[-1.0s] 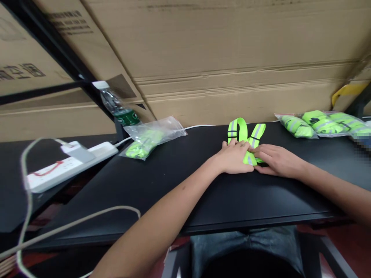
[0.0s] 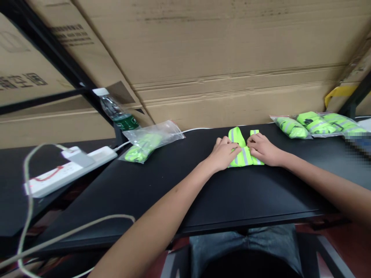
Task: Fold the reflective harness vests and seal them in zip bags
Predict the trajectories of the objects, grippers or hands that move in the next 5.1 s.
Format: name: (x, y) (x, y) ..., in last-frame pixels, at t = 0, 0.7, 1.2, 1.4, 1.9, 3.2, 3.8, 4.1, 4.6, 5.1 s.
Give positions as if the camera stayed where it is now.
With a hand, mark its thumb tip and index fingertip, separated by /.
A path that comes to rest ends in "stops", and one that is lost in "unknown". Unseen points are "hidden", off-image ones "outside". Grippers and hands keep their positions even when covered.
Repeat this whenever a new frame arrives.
neon reflective harness vest: (244, 152) (246, 150) (248, 143) (249, 143) (243, 141) (240, 144) (232, 144) (238, 141) (245, 143) (251, 147)
clear zip bag: (155, 135) (155, 135) (155, 135) (155, 135) (155, 135) (155, 135) (155, 135) (155, 136) (168, 146) (212, 148)
left hand: (241, 148)/(240, 151) (251, 162)/(240, 152) (253, 148)/(238, 149) (253, 139)/(238, 142) (246, 133)/(237, 131) (235, 134)/(234, 133) (224, 131)/(223, 132) (187, 137)/(168, 122) (193, 155)/(186, 133) (226, 166)/(226, 129)
right hand: (249, 149)/(250, 153) (252, 145)/(253, 143) (259, 133)/(261, 142) (263, 128)/(259, 140) (250, 130)/(250, 133) (239, 133)/(240, 133) (234, 149)/(232, 136) (238, 147)/(239, 135) (244, 147)/(243, 136) (239, 143)/(241, 151)

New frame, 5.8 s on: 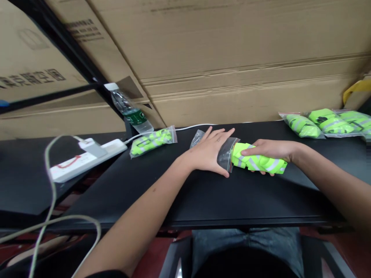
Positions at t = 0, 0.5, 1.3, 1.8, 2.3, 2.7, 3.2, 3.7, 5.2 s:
neon reflective harness vest: (259, 160) (259, 160) (257, 160) (244, 150) (244, 145) (246, 141) (237, 146) (234, 151) (245, 170)
clear zip bag: (217, 151) (221, 153) (227, 155) (228, 162) (233, 162) (231, 149) (222, 148) (220, 147) (249, 170)
left hand: (229, 175)/(236, 129) (236, 173)/(240, 137) (249, 173)/(251, 138) (244, 155)/(238, 148) (243, 146)/(239, 140) (246, 160)/(235, 125) (238, 156)/(234, 123) (240, 155)/(240, 125) (236, 137)/(234, 135)
right hand: (240, 155)/(248, 165) (239, 153)/(250, 168) (242, 153)/(250, 158) (243, 131)/(251, 139) (245, 131)/(249, 131) (243, 132)/(249, 128) (240, 147)/(236, 137) (235, 157)/(231, 158) (253, 129)/(256, 131)

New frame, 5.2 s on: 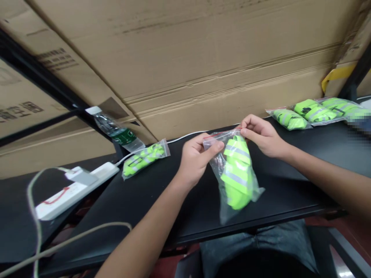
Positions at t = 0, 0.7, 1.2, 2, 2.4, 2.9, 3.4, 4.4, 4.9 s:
neon reflective harness vest: (238, 172) (231, 172) (223, 169) (223, 170) (224, 173) (227, 174) (226, 177) (230, 186) (241, 178)
clear zip bag: (235, 175) (231, 172) (223, 169) (223, 168) (224, 171) (226, 171) (226, 174) (229, 182) (240, 176)
left hand: (224, 142)/(222, 139) (229, 144)/(228, 142) (220, 138)/(218, 139) (222, 139)/(221, 139) (226, 141)/(224, 140) (226, 141)/(226, 141) (225, 142)/(227, 141) (234, 146)/(232, 146) (226, 144)/(231, 145)
right hand: (240, 131)/(243, 132) (231, 138)/(232, 142) (235, 134)/(238, 138) (235, 137)/(239, 140) (232, 139)/(239, 143) (233, 140)/(239, 146) (232, 143)/(236, 147) (231, 149)/(231, 150) (236, 144)/(238, 145)

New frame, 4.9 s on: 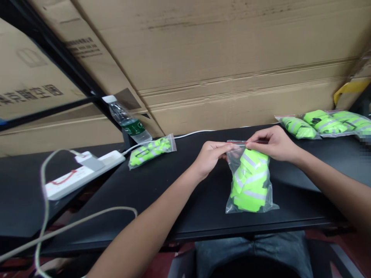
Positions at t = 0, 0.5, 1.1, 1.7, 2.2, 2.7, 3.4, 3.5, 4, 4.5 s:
neon reflective harness vest: (251, 180) (249, 160) (216, 162) (146, 166) (143, 170) stops
clear zip bag: (250, 178) (248, 156) (220, 162) (149, 166) (146, 170) stops
neon reflective harness vest: (299, 127) (299, 127) (299, 127) (295, 122) (263, 137) (246, 141) (251, 134) (252, 133) (236, 135) (232, 145)
clear zip bag: (297, 127) (297, 127) (297, 127) (292, 121) (259, 138) (246, 144) (247, 136) (248, 134) (233, 138) (236, 146)
left hand: (236, 145)/(240, 147) (250, 159)/(238, 139) (215, 170)/(220, 153) (166, 167)/(152, 155) (235, 159)/(231, 143) (240, 152)/(239, 153) (232, 143)/(226, 148) (234, 144)/(227, 156) (238, 150)/(237, 158) (231, 144)/(220, 132)
right hand: (246, 146)/(247, 147) (250, 130)/(268, 140) (267, 126)/(267, 129) (282, 124)/(293, 119) (267, 143)/(258, 135) (256, 143)/(249, 131) (247, 148)/(248, 151) (244, 147)/(247, 149) (250, 140)/(251, 132) (248, 137)/(247, 137)

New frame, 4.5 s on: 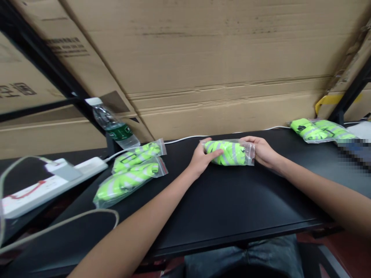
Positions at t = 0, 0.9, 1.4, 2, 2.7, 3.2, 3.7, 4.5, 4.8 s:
neon reflective harness vest: (227, 153) (225, 155) (229, 157) (237, 153) (253, 151) (246, 149) (240, 152) (236, 156) (238, 156)
clear zip bag: (230, 153) (226, 154) (227, 157) (230, 154) (186, 147) (158, 142) stops
left hand: (224, 151)/(213, 139) (228, 154)/(219, 147) (233, 152)/(223, 149) (222, 143)/(211, 154) unknown
right hand: (241, 143)/(240, 144) (238, 156)/(233, 143) (235, 164)/(232, 153) (245, 154)/(242, 149) (256, 147)/(255, 144) (248, 143)/(249, 142) (243, 143)/(245, 145) (240, 157)/(233, 143) (240, 155)/(234, 142)

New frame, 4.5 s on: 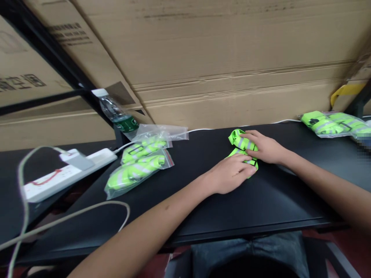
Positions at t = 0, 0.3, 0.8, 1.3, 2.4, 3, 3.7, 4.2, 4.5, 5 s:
neon reflective harness vest: (244, 149) (245, 150) (242, 149) (246, 145) (239, 147) (236, 145) (235, 144) (233, 143) (234, 143) (235, 145)
left hand: (254, 170)/(257, 173) (250, 166)/(254, 156) (254, 167)/(256, 164) (254, 160)/(253, 163) (244, 155)/(235, 151) (242, 149)/(233, 145) (236, 142)/(227, 138) (239, 150)/(231, 140) (240, 150)/(231, 143) (243, 156)/(233, 154)
right hand: (247, 151)/(240, 136) (247, 149)/(240, 136) (247, 149)/(239, 136) (249, 143)/(244, 132) (247, 142)/(244, 140) (242, 161)/(234, 156) (238, 161)/(239, 162) (239, 161)/(236, 157) (244, 154)/(242, 153) (244, 142)/(239, 143)

